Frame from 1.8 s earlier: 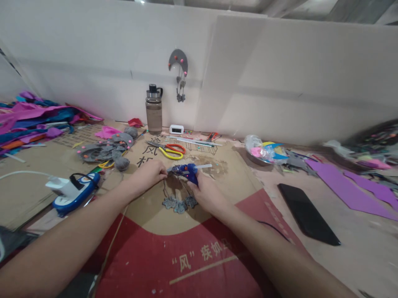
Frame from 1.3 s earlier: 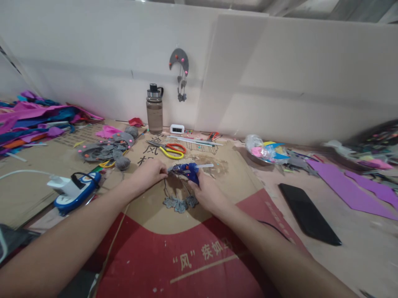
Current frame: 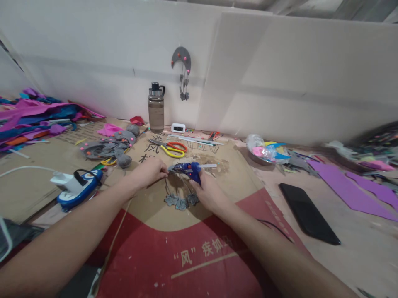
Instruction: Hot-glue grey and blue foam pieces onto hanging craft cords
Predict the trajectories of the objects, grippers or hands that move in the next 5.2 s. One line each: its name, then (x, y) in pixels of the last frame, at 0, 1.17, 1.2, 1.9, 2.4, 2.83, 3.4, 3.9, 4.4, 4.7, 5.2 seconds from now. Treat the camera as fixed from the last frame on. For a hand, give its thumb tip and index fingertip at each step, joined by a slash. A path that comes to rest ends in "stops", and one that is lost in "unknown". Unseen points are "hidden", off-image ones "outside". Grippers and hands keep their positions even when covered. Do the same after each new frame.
blue hot glue gun: (193, 171) (192, 169) (192, 169) (193, 169) (194, 169) (194, 169) (195, 168) (196, 166) (198, 164) (199, 163) (201, 163)
left hand: (166, 174)/(166, 176) (166, 175)/(167, 176) (166, 175)/(167, 176) (166, 175)/(167, 177) (166, 175)/(167, 177) (166, 175)/(167, 177) (166, 175)/(167, 177) (174, 175)/(178, 176) (172, 174)/(176, 175) (175, 175)/(179, 177) (178, 174)/(175, 176)
right hand: (191, 180)/(191, 173) (191, 179)/(190, 171) (192, 178)/(190, 171) (192, 178)/(191, 169) (192, 178)/(191, 170) (192, 179)/(191, 170) (192, 177)/(192, 168) (193, 176)/(192, 169) (194, 173)/(193, 170) (195, 173)/(195, 170) (197, 173)/(197, 168)

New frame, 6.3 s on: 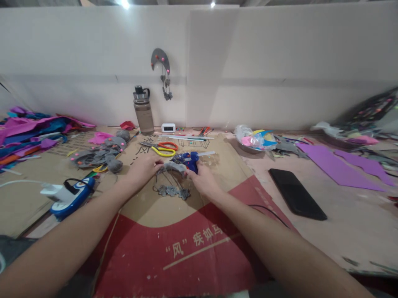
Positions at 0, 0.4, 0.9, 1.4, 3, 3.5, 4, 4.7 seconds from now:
left hand: (164, 165)/(163, 166) (165, 161)/(165, 162) (165, 167)/(165, 168) (170, 179)/(169, 180) (169, 184)/(169, 183) unknown

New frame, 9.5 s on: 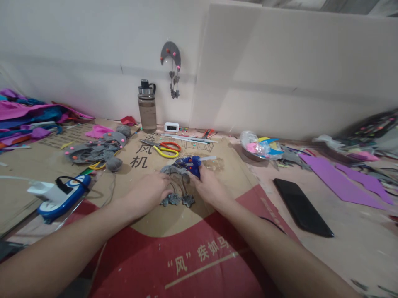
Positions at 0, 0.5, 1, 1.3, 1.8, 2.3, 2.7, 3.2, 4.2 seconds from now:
blue hot glue gun: (193, 165) (192, 165) (191, 168) (192, 166) (193, 166) (193, 166) (194, 164) (193, 164) (202, 163)
left hand: (172, 189)/(171, 189) (172, 189)/(171, 187) (172, 189)/(170, 189) (173, 189)/(170, 190) (172, 189)/(170, 190) (173, 189)/(171, 188) (175, 181)/(172, 180) (184, 192)/(182, 182) (184, 192)/(182, 179)
right hand: (190, 173)/(190, 166) (189, 174)/(189, 166) (190, 177)/(189, 169) (189, 176)/(189, 166) (190, 176)/(190, 167) (190, 175)/(189, 166) (191, 174)/(190, 171) (191, 174)/(190, 175) (200, 173)/(199, 174)

